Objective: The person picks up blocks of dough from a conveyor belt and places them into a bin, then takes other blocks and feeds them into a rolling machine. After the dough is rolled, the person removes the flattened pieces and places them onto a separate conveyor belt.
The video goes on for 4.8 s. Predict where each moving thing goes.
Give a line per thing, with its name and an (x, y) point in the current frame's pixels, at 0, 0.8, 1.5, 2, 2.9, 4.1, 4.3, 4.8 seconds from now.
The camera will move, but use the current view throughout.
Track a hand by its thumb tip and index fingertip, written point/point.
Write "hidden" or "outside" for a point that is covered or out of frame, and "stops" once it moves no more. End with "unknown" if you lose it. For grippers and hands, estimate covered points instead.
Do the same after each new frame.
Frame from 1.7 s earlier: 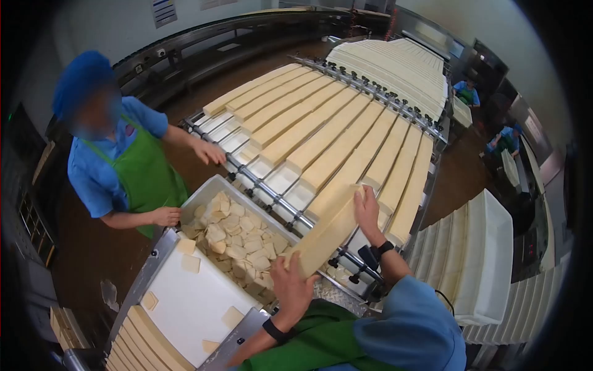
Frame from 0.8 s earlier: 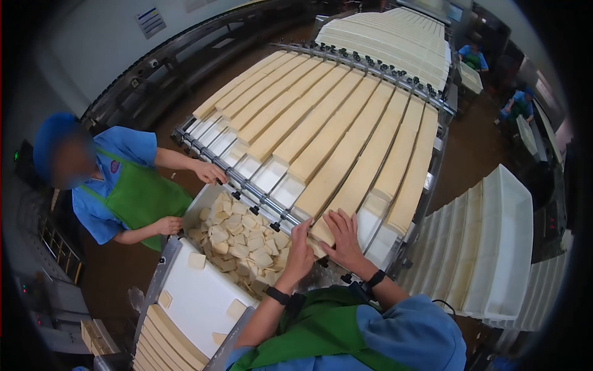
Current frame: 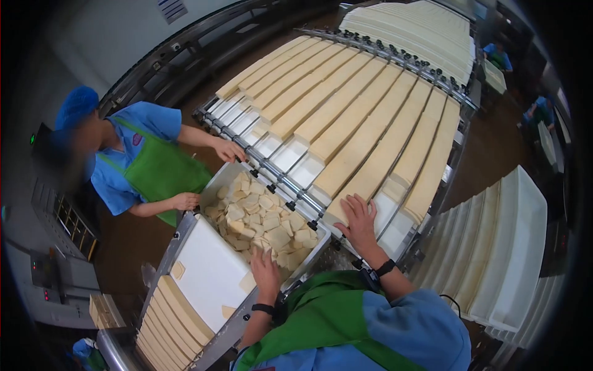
long block of stacked dough slices: (357, 190) (363, 186) (363, 183) (367, 173) stops
long block of stacked dough slices: (186, 309) (186, 309) (186, 309) (186, 309) (186, 309) (203, 280) (214, 276) (329, 230)
left hand: (275, 263)/(269, 250) (282, 268)/(277, 257) (279, 267)/(276, 259) (279, 266)/(275, 258) (217, 320)/(205, 323) (223, 306)/(200, 304) (227, 306)/(207, 301) (304, 271)/(289, 245)
right hand: (335, 226)/(343, 201) (337, 222)/(344, 201) (338, 223)/(328, 218) (338, 220)/(329, 218) (318, 231)/(304, 205) (199, 251)/(200, 237) (214, 252)/(218, 238) (372, 194)/(382, 183)

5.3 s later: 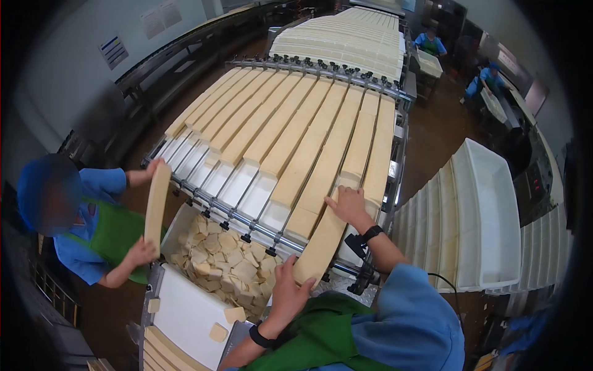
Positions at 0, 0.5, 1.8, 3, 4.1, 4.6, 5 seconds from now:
long block of stacked dough slices: (324, 239) (334, 223) (331, 213) (332, 210) (337, 191) (336, 211) (336, 211)
long block of stacked dough slices: (174, 352) (174, 352) (174, 352) (174, 352) (174, 352) (193, 323) (199, 317)
left hand: (314, 280)/(293, 255) (319, 255)/(300, 235) (250, 301)/(242, 290) (250, 301)/(246, 296) (228, 333)/(220, 329) (215, 348)/(202, 360) (215, 345)/(200, 356)
right hand: (327, 199)/(340, 193) (328, 224)/(339, 203) (318, 260)/(309, 254) (321, 256)/(311, 254) (324, 253)/(309, 236) (185, 318)/(169, 310) (159, 313)/(152, 303)

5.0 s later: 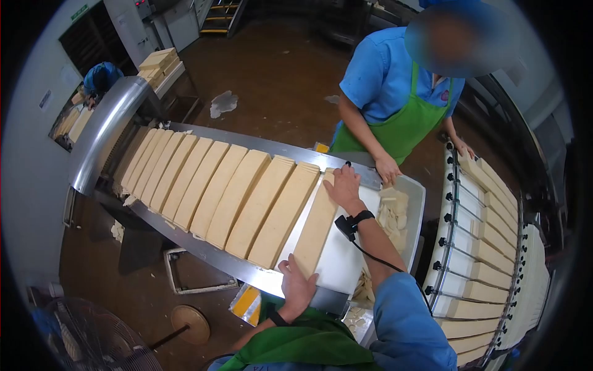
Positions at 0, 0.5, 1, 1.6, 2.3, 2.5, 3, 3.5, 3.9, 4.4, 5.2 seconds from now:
long block of stacked dough slices: (316, 224) (341, 231) (395, 283) outside (417, 368) (418, 367) (419, 367) (421, 364) (423, 364) (443, 363) (443, 363)
small clump of dough slices: hidden hidden hidden hidden hidden hidden outside (387, 327) (373, 307) stops
small stack of dough slices: hidden hidden hidden hidden hidden hidden hidden outside outside (431, 370) (467, 284)
left hand: (315, 276)/(290, 255) (316, 270)/(302, 242) (340, 288)/(348, 268) outside/(409, 369) outside/(416, 360) outside/(420, 359) (399, 370)/(421, 362) (384, 325)/(401, 314) (368, 305)/(382, 293) (365, 304)/(381, 294) (362, 307)/(377, 295)
right hand: (326, 184)/(336, 173) (363, 205)/(376, 199) (419, 277)/(434, 274) (436, 364)/(436, 366) (436, 365)/(443, 367) (424, 370)/(434, 370) outside outside outside outside/(437, 370) (462, 288)/(465, 287)

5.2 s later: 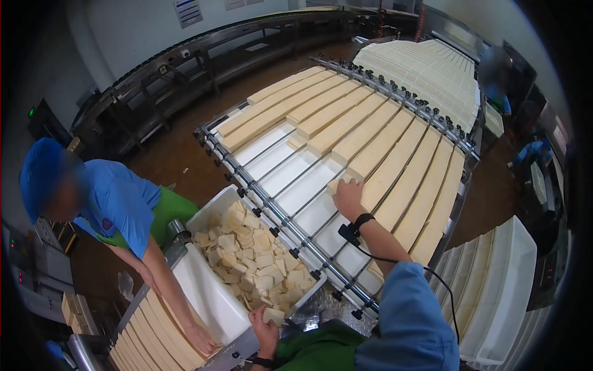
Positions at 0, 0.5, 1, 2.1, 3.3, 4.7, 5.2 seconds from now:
long block of stacked dough slices: (165, 336) (165, 336) (165, 336) (160, 329) (291, 191) (305, 179) (305, 179)
long block of stacked dough slices: hidden hidden (165, 336) (165, 336) (165, 336) (173, 332) (180, 324)
small stack of dough slices: (339, 185) (350, 170) hidden hidden hidden hidden hidden
left hand: (270, 323)/(266, 307) (275, 322)/(271, 306) (223, 323)/(206, 315) (213, 343)/(192, 346) (282, 226)/(262, 202) (202, 356)/(187, 364) (203, 347)/(185, 351)
right hand: (339, 194)/(341, 189) (350, 176)/(354, 160) (339, 182)/(346, 153) (169, 295)/(165, 281) (314, 165)/(325, 160) (157, 308)/(149, 299) (163, 300)/(163, 287)

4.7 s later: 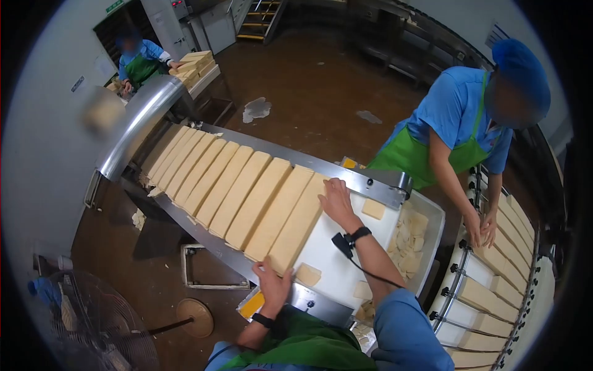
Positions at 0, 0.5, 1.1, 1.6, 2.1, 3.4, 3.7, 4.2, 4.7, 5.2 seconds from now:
long block of stacked dough slices: (297, 224) (313, 230) (376, 264) (463, 313) (478, 317) stops
long block of stacked dough slices: (258, 203) (258, 203) (258, 203) (258, 203) (258, 203) (258, 203) (289, 216) (295, 223) (336, 243) (437, 314)
left hand: (290, 271)/(265, 256) (303, 269)/(283, 250) (336, 275)/(335, 255) (448, 320)/(462, 299) (451, 306)/(464, 295) (281, 264)/(258, 252) (282, 261)/(258, 245) (289, 261)/(269, 242) (304, 265)/(300, 238) (395, 312)/(415, 295)
right hand: (319, 197)/(324, 182) (329, 198)/(341, 191) (403, 260)/(420, 255) (477, 312)/(481, 315) (451, 308)/(468, 300) (429, 272)/(435, 260) (316, 200)/(319, 184) (320, 194)/(327, 186) (365, 235)/(381, 229) (461, 324)/(468, 325)

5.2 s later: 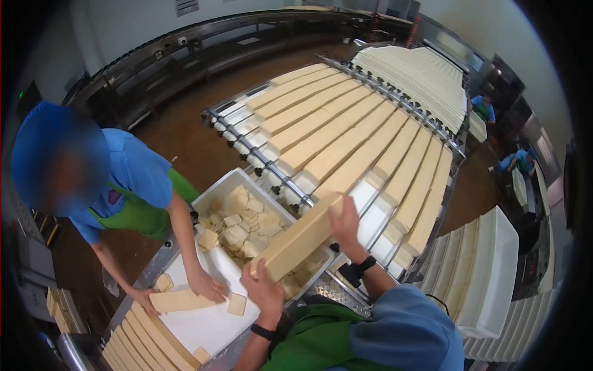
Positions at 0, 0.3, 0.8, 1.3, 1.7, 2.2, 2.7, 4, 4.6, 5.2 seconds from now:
long block of stacked dough slices: (296, 240) (352, 208) (359, 201) (373, 188) (368, 186) (362, 192) stops
long block of stacked dough slices: (165, 339) (165, 339) (165, 339) (165, 339) (165, 339) (165, 339) (165, 339) (201, 304) (237, 291) (367, 230)
left hand: (278, 279)/(261, 261) (342, 242)/(326, 218) (338, 221)/(326, 205) (330, 225)/(333, 205) (279, 259)/(274, 240) (257, 292)/(247, 282) (220, 331)/(208, 325) (212, 339)/(188, 336) (228, 325)/(207, 317) (362, 258)/(352, 234)
right hand: (330, 208)/(338, 195) (365, 177)/(372, 174) (361, 182)/(374, 174) (340, 224)/(344, 201) (339, 228)/(333, 221) (337, 225)/(331, 222) (342, 225)/(337, 203) (187, 279)/(188, 262) (246, 272)/(255, 253) (379, 202)/(388, 193)

